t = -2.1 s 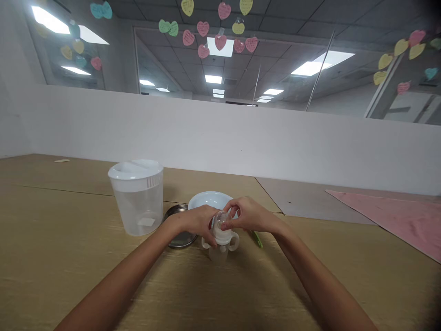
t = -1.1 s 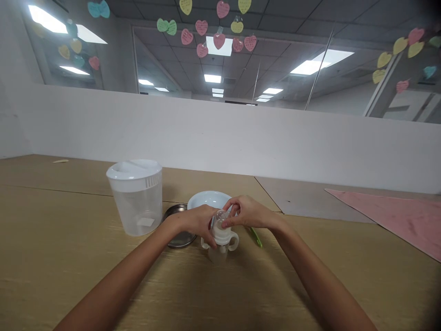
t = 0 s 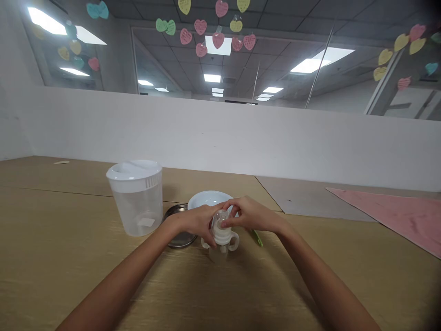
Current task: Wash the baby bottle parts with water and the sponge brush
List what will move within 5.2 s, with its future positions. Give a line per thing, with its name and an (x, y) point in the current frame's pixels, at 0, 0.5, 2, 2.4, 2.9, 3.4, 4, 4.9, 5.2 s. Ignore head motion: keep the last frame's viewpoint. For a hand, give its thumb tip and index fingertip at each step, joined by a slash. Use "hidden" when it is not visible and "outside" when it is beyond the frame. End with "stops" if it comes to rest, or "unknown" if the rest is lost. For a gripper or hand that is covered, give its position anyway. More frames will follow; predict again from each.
clear bottle cap: (221, 220) (227, 205) hidden hidden hidden hidden hidden (215, 216) (215, 216)
white screw collar ring: (223, 234) (223, 234) (222, 235) (221, 233) (221, 236) (219, 233) (222, 220) (232, 191) (231, 193)
silicone nipple: hidden (222, 223) (223, 222) (221, 220) (222, 221) (221, 223) (224, 213) (239, 188) (238, 190)
thin straw with white weight: hidden hidden hidden hidden hidden hidden (220, 232) (220, 199) (220, 201)
left hand: (216, 249)/(232, 212) (216, 248)/(227, 222) (216, 249)/(214, 231) (217, 250)/(214, 232) (215, 250)/(213, 233) (213, 251)/(212, 233) (213, 251)/(218, 234) (217, 203)/(217, 203) (215, 204)/(216, 205)
right hand: (222, 227)/(221, 217) (231, 211)/(228, 196) (216, 232)/(223, 223) (218, 230)/(221, 225) (216, 236)/(219, 223) (221, 236)/(213, 223) (228, 206)/(222, 207) (242, 184)/(243, 182) (241, 188)/(241, 184)

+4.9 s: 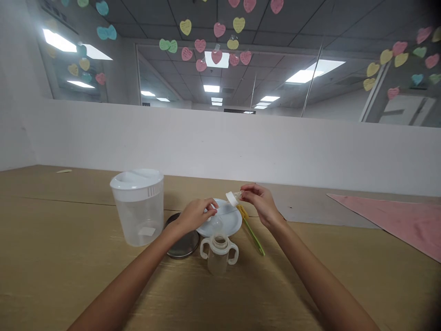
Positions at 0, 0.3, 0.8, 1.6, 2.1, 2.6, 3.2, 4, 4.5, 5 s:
white screw collar ring: (232, 199) (231, 200) (236, 199) (227, 206) (220, 208) (222, 209) (206, 220) (208, 226) stops
silicone nipple: (238, 196) (238, 197) (243, 196) (231, 203) (227, 204) (227, 205) (229, 215) (222, 227) stops
left hand: (217, 211)/(218, 211) (215, 212)/(216, 213) (212, 212)/(212, 212) (217, 216)/(217, 205) (229, 216)/(225, 209) (230, 218)/(229, 207) (209, 221)/(208, 209) (141, 163)/(141, 166) unknown
right hand: (242, 192)/(242, 189) (241, 196)/(240, 192) (245, 192)/(245, 190) (234, 200)/(235, 197) (224, 207)/(222, 201) (228, 204)/(225, 201) (230, 214)/(229, 209) (250, 199)/(244, 199) (258, 219)/(258, 217) (258, 219)/(259, 217)

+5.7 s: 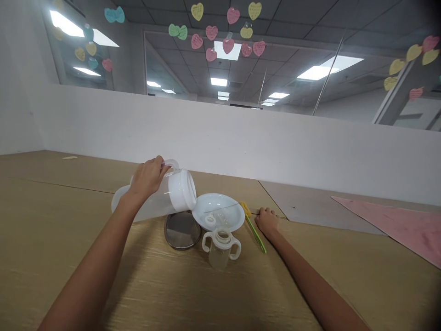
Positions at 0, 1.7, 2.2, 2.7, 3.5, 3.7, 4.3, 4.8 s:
clear pitcher with white lid: (157, 196) (144, 194) stops
yellow sponge brush with green handle: (254, 227) (254, 227) (258, 207) (253, 206) (243, 205) stops
right hand: (260, 216)/(261, 215) (242, 220)/(252, 227) (258, 201)/(253, 209) unknown

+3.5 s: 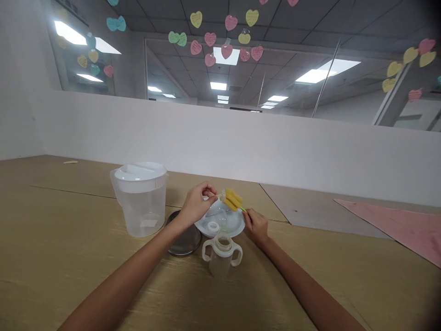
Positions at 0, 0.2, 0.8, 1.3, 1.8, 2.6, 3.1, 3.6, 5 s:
clear bottle cap: (220, 220) (220, 220) (220, 220) (220, 220) (220, 220) (220, 220) (220, 219) hidden (219, 209)
thin straw with white weight: (210, 206) (210, 207) (212, 205) (212, 205) (213, 206) (175, 228) (175, 224) stops
left hand: (217, 197)/(216, 194) (218, 198)/(217, 196) (215, 196)/(215, 192) (215, 198)/(215, 194) (214, 200)/(216, 196) (193, 208)/(197, 204) (221, 222)/(226, 213) unknown

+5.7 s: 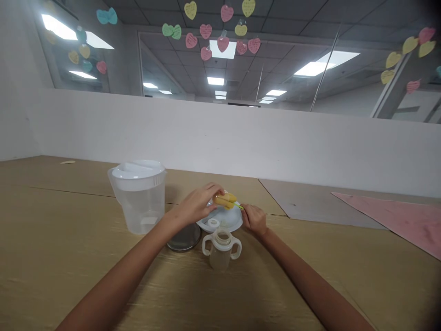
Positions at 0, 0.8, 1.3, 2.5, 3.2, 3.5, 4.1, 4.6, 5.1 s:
clear bottle cap: (218, 199) (184, 215) (184, 219) hidden hidden hidden hidden hidden hidden
white screw collar ring: (213, 222) (213, 222) (213, 222) (213, 222) (213, 222) (213, 222) (217, 207) (220, 193) (226, 206)
silicone nipple: (224, 223) (224, 223) hidden (220, 202) (185, 231) (186, 234) stops
left hand: (216, 205)/(225, 197) (186, 218)/(193, 208) unknown

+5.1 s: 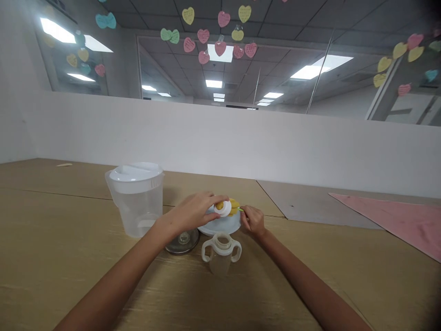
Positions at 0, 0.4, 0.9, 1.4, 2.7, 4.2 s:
baby bottle with white handles: (221, 255) (221, 255) (221, 255) (221, 255) (220, 256) (188, 189)
white screw collar ring: (223, 208) (214, 200) (182, 224) (183, 236) hidden (182, 239)
yellow sponge brush with green handle: (241, 210) (237, 207) (243, 202) (242, 204) (245, 199) (242, 201)
left hand: (220, 213)/(228, 200) (218, 207)/(218, 195) (190, 223)/(179, 222) (187, 241)/(188, 228) (227, 264)/(222, 243) (200, 194)/(208, 190)
right hand: (242, 211)/(238, 212) (240, 210)/(237, 212) (247, 206)/(243, 208) (245, 207)/(242, 209) (247, 204)/(244, 205) (263, 205)/(251, 204)

